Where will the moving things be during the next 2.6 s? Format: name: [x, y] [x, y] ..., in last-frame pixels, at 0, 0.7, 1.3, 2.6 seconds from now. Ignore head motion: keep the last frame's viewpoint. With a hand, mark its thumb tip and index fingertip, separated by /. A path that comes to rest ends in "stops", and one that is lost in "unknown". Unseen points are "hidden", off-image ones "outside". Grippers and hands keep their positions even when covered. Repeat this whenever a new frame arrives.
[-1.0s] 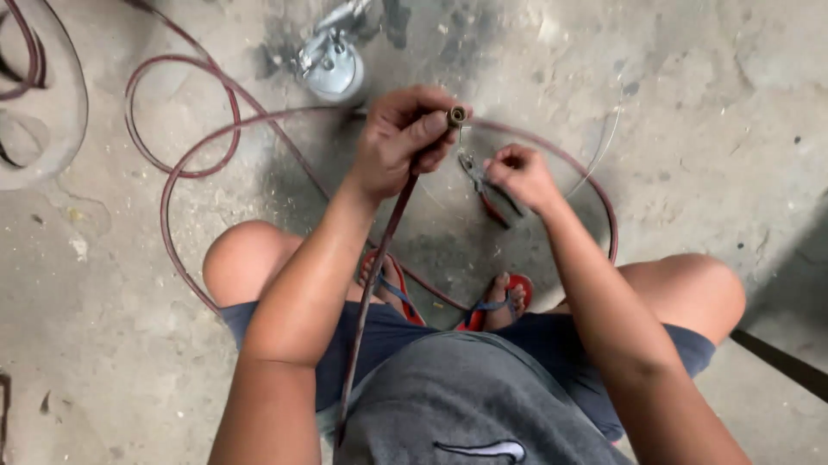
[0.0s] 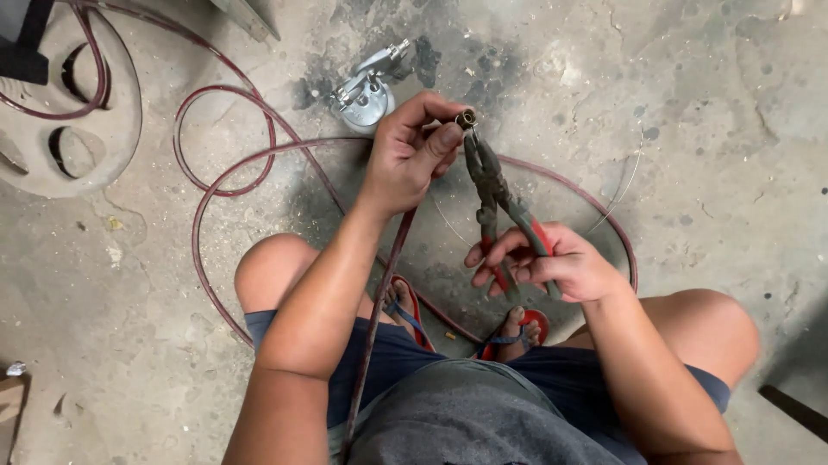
red air hose with brass fitting: [404, 227] [417, 233] [425, 218] [318, 194]
left hand: [456, 128]/[466, 113] [476, 121]/[482, 105] [471, 118]/[485, 111] [293, 76]/[312, 76]
right hand: [521, 281]/[490, 262] [495, 280]/[481, 258] [526, 280]/[491, 257] [501, 228]/[506, 214]

